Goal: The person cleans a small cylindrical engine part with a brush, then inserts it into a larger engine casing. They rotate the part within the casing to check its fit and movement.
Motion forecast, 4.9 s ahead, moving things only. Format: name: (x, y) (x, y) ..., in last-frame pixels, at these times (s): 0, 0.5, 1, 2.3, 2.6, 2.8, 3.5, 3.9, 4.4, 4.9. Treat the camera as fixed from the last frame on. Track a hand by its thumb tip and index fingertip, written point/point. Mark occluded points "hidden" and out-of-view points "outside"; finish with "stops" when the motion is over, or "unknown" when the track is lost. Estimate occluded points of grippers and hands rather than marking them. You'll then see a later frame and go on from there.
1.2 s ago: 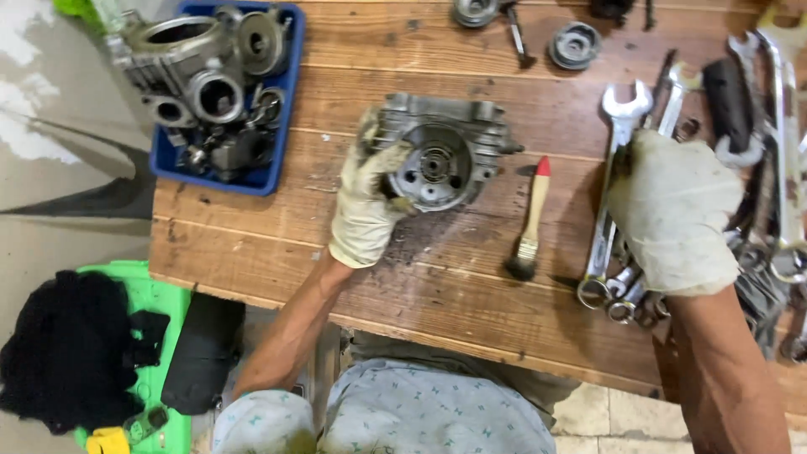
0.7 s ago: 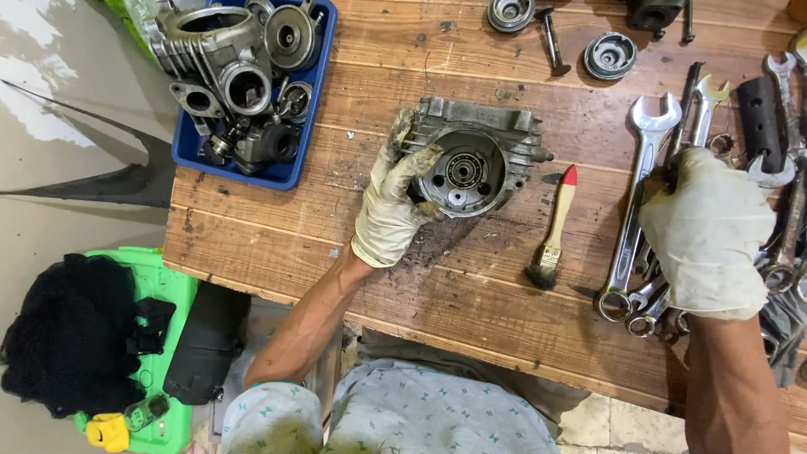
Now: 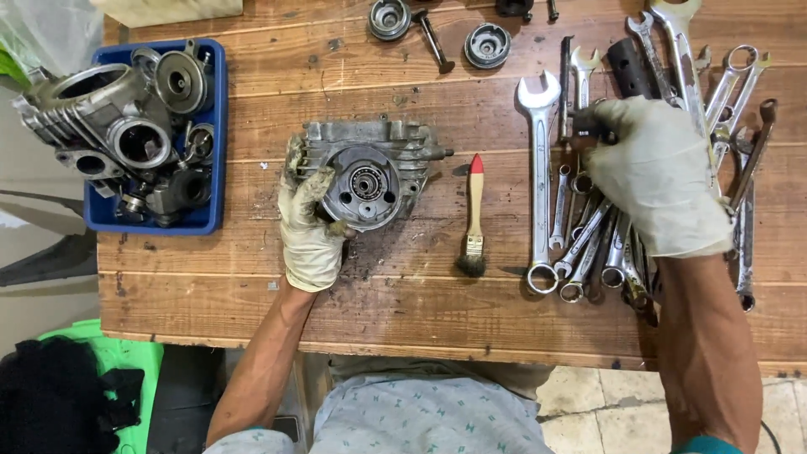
right hand: (575, 154)/(572, 124) (553, 164)/(554, 142) (548, 172)/(543, 158) (438, 192)/(426, 209) (400, 217)/(379, 188) (397, 224)/(378, 194) (383, 211)/(371, 193) (380, 203)/(370, 192) (384, 207)/(371, 193) (380, 202)/(371, 197)

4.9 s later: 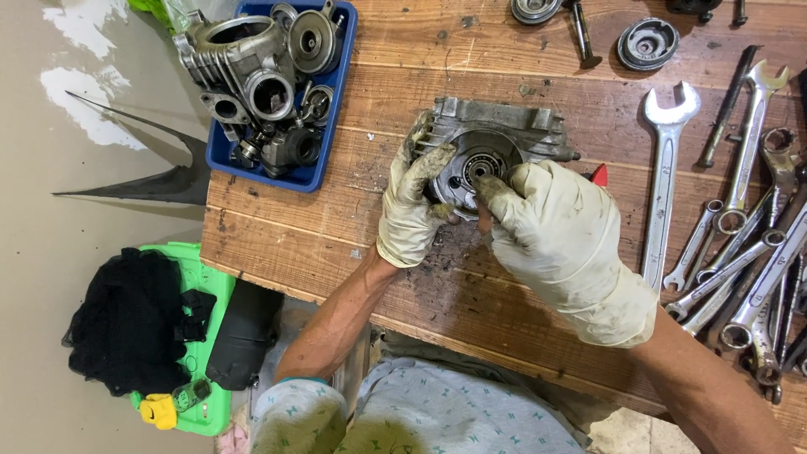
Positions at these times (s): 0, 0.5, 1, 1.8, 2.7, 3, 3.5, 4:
thin metal pin: (469, 190) (471, 190) (471, 192) (493, 218) (362, 283) (361, 287) (403, 277) (509, 223)
left hand: (466, 210)/(447, 148) (457, 209)/(448, 149) (460, 214)/(450, 147) (462, 215)/(430, 137) (363, 182)/(333, 146) (337, 175)/(326, 148) (338, 174)/(318, 140) (419, 119)/(416, 66)
right hand: (496, 194)/(489, 187) (498, 201)/(490, 183) (497, 202)/(487, 181) (504, 223)/(504, 203) (415, 301)/(398, 285) (409, 314)/(382, 307) (423, 280)/(424, 267) (526, 249)/(524, 219)

